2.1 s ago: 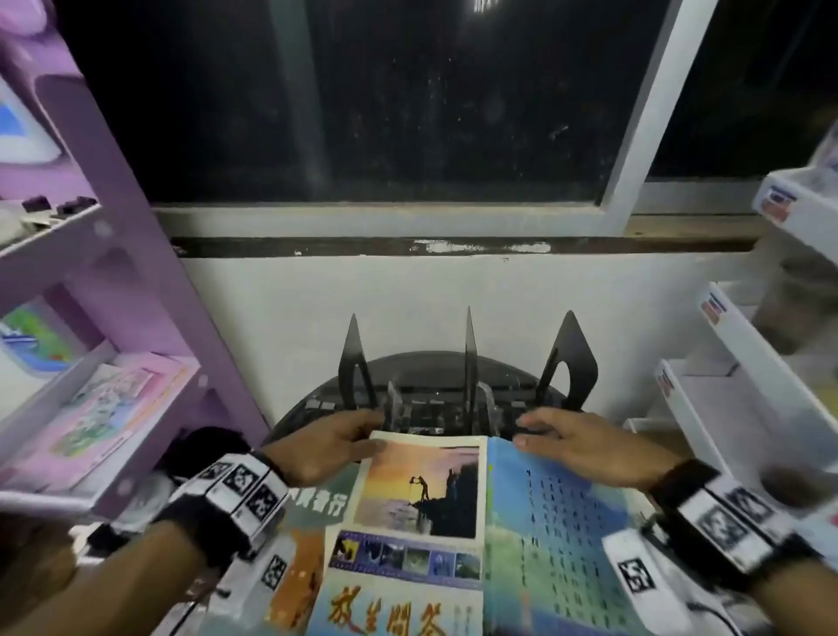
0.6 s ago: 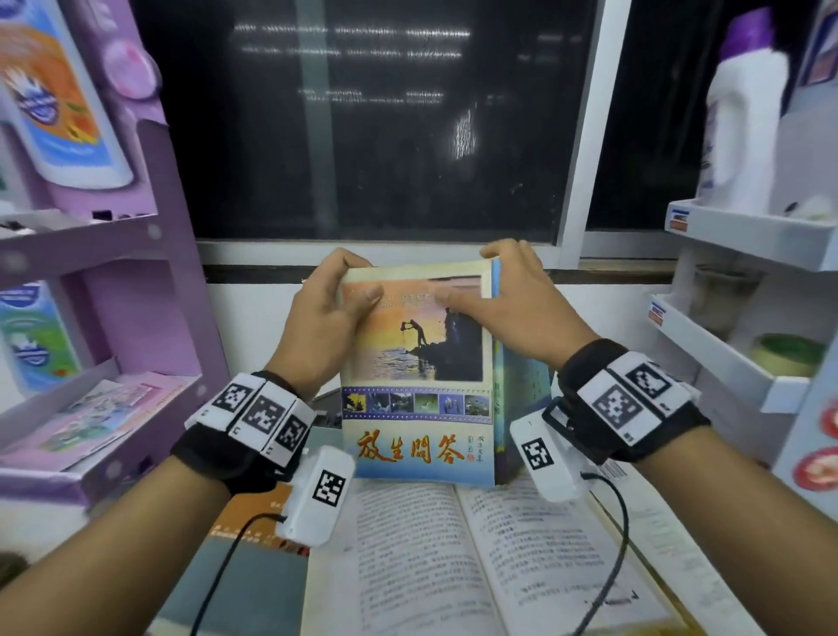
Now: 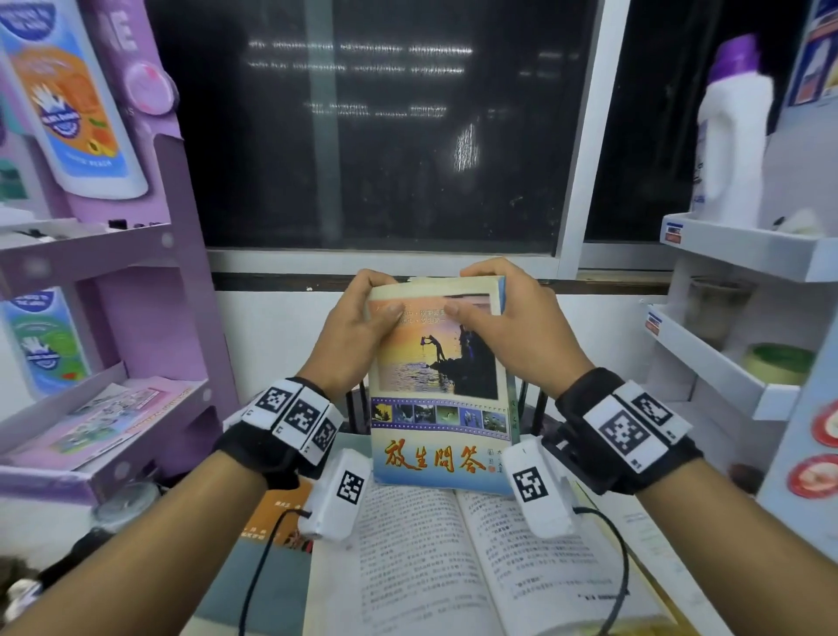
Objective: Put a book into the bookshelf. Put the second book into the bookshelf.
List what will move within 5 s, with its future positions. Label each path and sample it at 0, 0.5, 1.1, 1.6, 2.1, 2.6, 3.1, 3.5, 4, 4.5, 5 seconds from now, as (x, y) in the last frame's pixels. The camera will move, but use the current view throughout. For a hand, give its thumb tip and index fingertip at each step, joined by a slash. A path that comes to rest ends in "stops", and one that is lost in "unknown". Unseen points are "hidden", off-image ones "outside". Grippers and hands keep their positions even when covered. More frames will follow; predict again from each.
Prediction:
blue paperback with sunset cover: (439, 387) (432, 389) (397, 372) (395, 334) (370, 349) (351, 360) (339, 361) (340, 363) (344, 366) (357, 367) (357, 367)
left hand: (399, 298)/(398, 290) (390, 293)/(397, 284) (380, 277)/(386, 268) (342, 326)/(345, 320) (344, 336)/(353, 327) (344, 335)/(354, 326) (340, 346)/(350, 334) (338, 354)/(350, 342) (342, 364)/(346, 345) (360, 411)/(361, 410) (396, 450)/(390, 442)
right hand: (448, 297)/(464, 274) (447, 285)/(450, 266) (424, 306)/(415, 289) (416, 284)/(410, 281) (385, 311)/(391, 304) (352, 325)/(364, 317) (331, 327)/(345, 332) (332, 333)/(349, 325) (337, 340)/(356, 327) (419, 405)/(431, 408) (473, 456)/(483, 443)

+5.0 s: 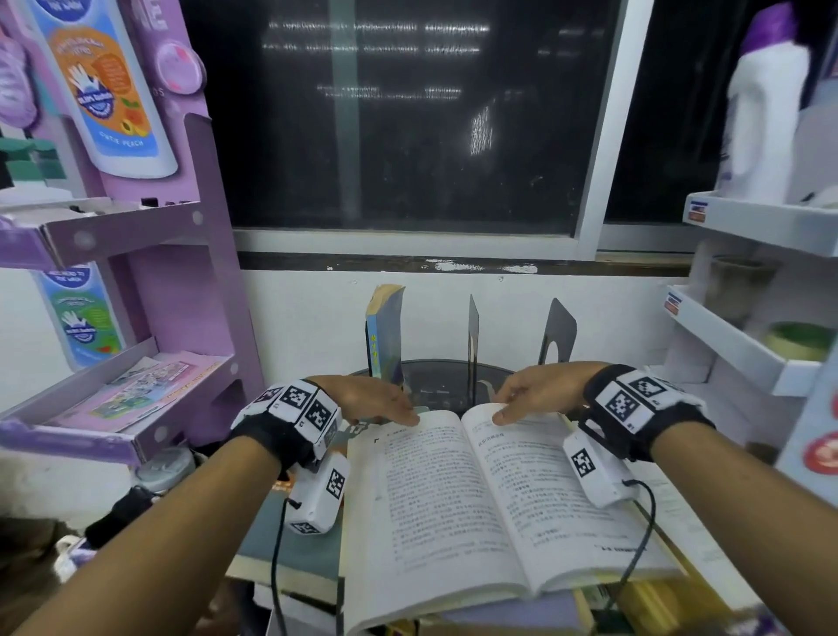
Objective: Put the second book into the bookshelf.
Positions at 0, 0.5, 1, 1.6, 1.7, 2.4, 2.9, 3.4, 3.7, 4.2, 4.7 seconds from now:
pale yellow paperback: (495, 505) (488, 506) (499, 484) (471, 359) (471, 362) (464, 369) (441, 376) (434, 375) (428, 368) (422, 355) (423, 393)
left hand: (419, 416)/(412, 410) (420, 439)/(403, 433) (426, 406)/(413, 394) (431, 308)/(413, 288) (429, 314)/(409, 293) (400, 305)/(378, 283) (435, 294)/(437, 281) (429, 305)/(429, 284) (389, 301)/(393, 294) (361, 285)/(368, 269) (368, 302)/(386, 291)
right hand: (493, 422)/(502, 412) (497, 433)/(507, 413) (505, 404)/(520, 391) (503, 298)/(519, 294) (502, 296)/(517, 292) (509, 302)/(512, 286) (436, 284)/(460, 291) (435, 276)/(435, 295) (431, 283)/(431, 280) (428, 287)/(442, 256) (436, 329)/(415, 302)

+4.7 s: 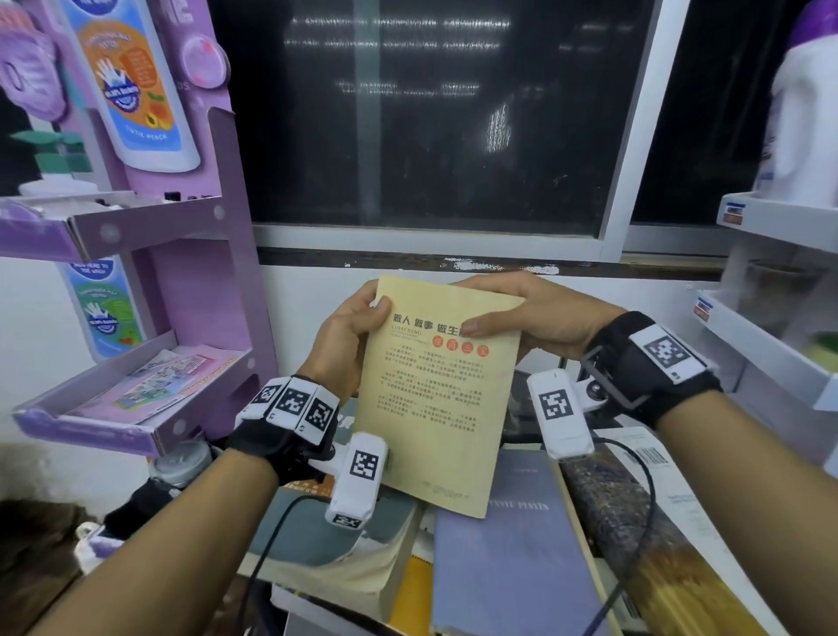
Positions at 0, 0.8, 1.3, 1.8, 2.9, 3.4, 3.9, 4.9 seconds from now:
pale yellow paperback: (439, 393) (461, 349) (448, 332) (425, 344) (403, 346) (401, 345) (402, 345) (409, 345)
left hand: (393, 303)/(410, 291) (383, 296)/(384, 286) (402, 302)/(405, 295) (399, 309)/(404, 303) (408, 337)/(398, 298) (401, 339)/(395, 301) (400, 339)/(395, 304) (356, 394)/(341, 389)
right hand: (463, 332)/(441, 304) (472, 282)/(470, 271) (455, 277)/(458, 268) (424, 299)/(437, 283) (396, 310)/(401, 301) (392, 308)/(400, 300) (393, 308)/(408, 295) (403, 382)/(412, 383)

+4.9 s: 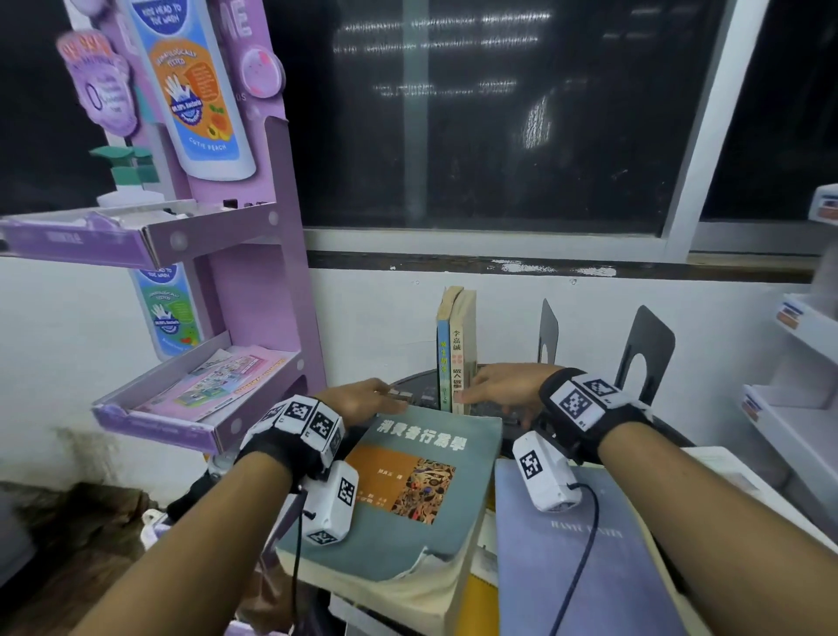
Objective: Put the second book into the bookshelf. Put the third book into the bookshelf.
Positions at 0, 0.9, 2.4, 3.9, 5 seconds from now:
thick gray-green book with orange band: (403, 488) (398, 492) (408, 424) (389, 443) (401, 458)
left hand: (408, 401)/(392, 394) (390, 449)/(379, 420) (370, 405)/(361, 328) (352, 336)/(386, 319) (372, 330)/(390, 322)
right hand: (458, 391)/(465, 390) (471, 449)/(481, 429) (459, 343)/(452, 301) (414, 315)/(421, 316) (414, 370)/(387, 337)

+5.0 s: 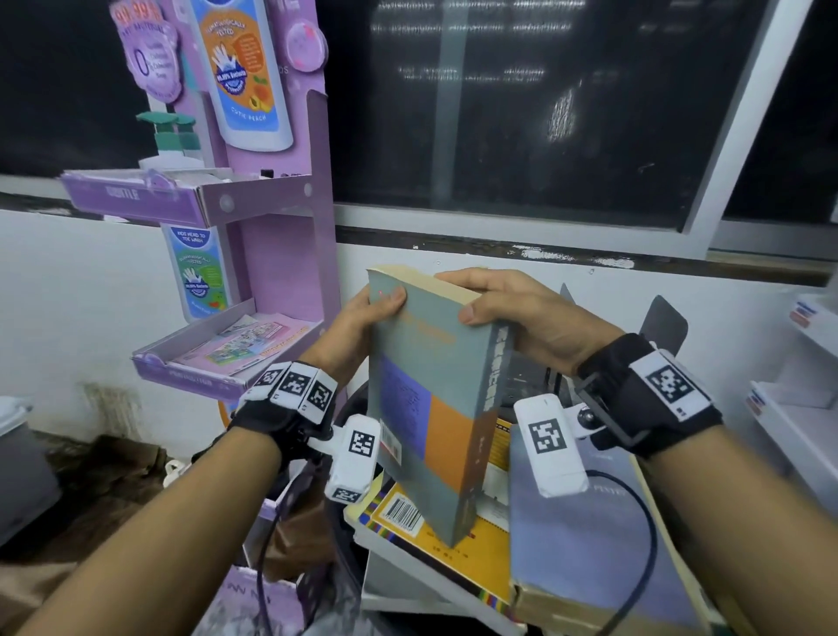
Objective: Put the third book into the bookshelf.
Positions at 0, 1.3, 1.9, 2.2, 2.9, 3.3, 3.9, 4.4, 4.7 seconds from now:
thick gray-green book with orange band: (435, 400) (453, 361) (556, 317) (564, 328) (542, 312) (517, 326) (499, 330) stops
left hand: (409, 291)/(423, 289) (412, 245)/(417, 247) (445, 283)/(440, 274) (470, 285)/(459, 270) (486, 292)/(487, 284) (485, 292)/(489, 282) (487, 312)/(477, 282) (496, 336)/(483, 289) (491, 332)/(479, 290)
right hand: (453, 322)/(425, 296) (468, 296)/(474, 239) (576, 238)/(586, 202) (573, 253)/(588, 215) (556, 257)/(561, 252) (526, 283)/(533, 271) (481, 277)/(502, 271) (477, 317)/(495, 281) (474, 314)/(492, 283)

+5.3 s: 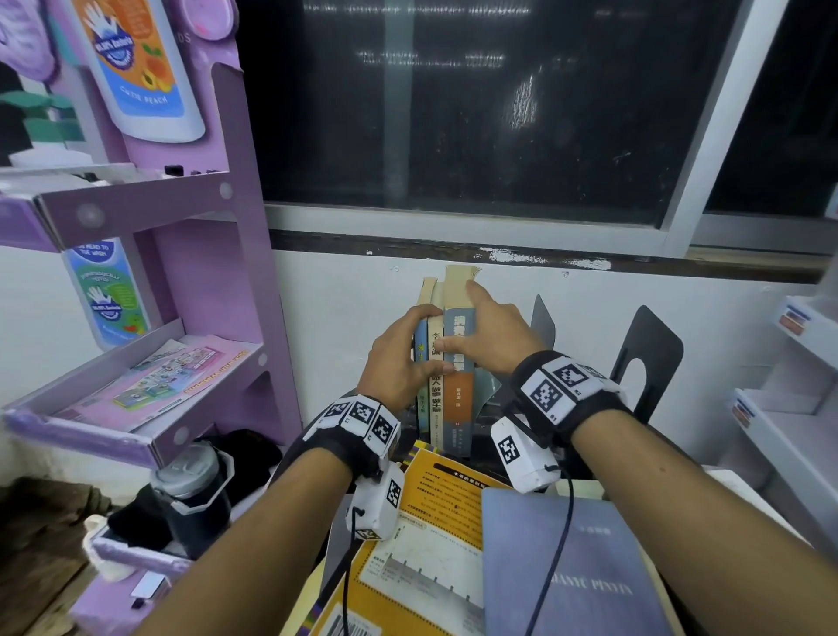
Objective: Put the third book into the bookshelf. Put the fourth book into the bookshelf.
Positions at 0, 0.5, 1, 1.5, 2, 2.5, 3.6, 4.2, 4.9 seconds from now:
thick lavender Hanyu Pinyin book: (570, 569) (570, 569) (570, 569) (546, 557) (552, 556) (551, 552) (506, 442) (449, 445) (448, 472)
left hand: (454, 361)/(439, 314) (442, 380)/(414, 310) (498, 453)/(470, 416) (555, 588)/(506, 490) (553, 600)/(514, 500) (531, 538)/(520, 481) (510, 431)/(501, 375) (458, 435)/(420, 362) (447, 384)/(444, 377)
right hand: (431, 344)/(459, 289) (460, 392)/(476, 330) (529, 520)/(535, 475) (586, 603)/(555, 504) (585, 599)/(555, 506) (585, 601)/(554, 500) (541, 488)/(526, 358) (473, 449)/(517, 342) (486, 429)/(469, 366)

